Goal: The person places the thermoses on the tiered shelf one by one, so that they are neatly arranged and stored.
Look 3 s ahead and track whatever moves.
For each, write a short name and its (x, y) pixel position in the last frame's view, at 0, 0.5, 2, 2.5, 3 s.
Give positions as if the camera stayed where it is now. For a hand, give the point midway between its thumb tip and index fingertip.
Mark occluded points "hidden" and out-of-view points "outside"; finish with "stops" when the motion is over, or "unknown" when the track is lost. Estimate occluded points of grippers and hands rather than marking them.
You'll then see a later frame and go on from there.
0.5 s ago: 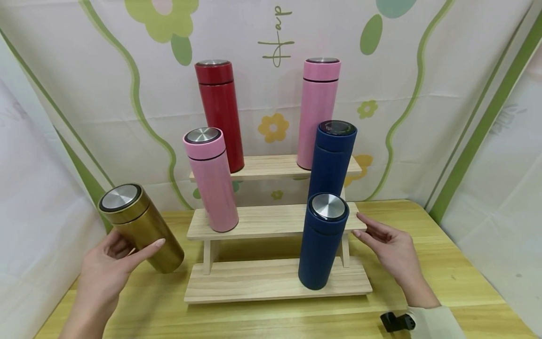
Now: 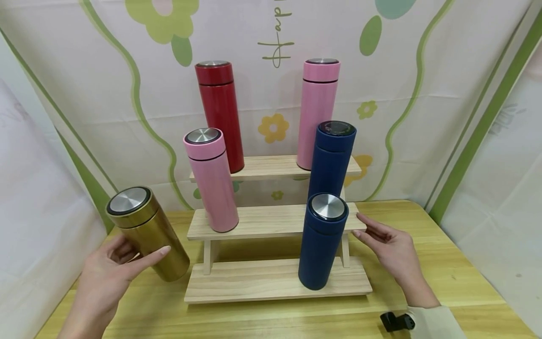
gold thermos: (150, 234) (157, 237) (217, 243) (229, 243) hidden
left hand: (155, 240) (161, 244) (221, 248) (232, 248) unknown

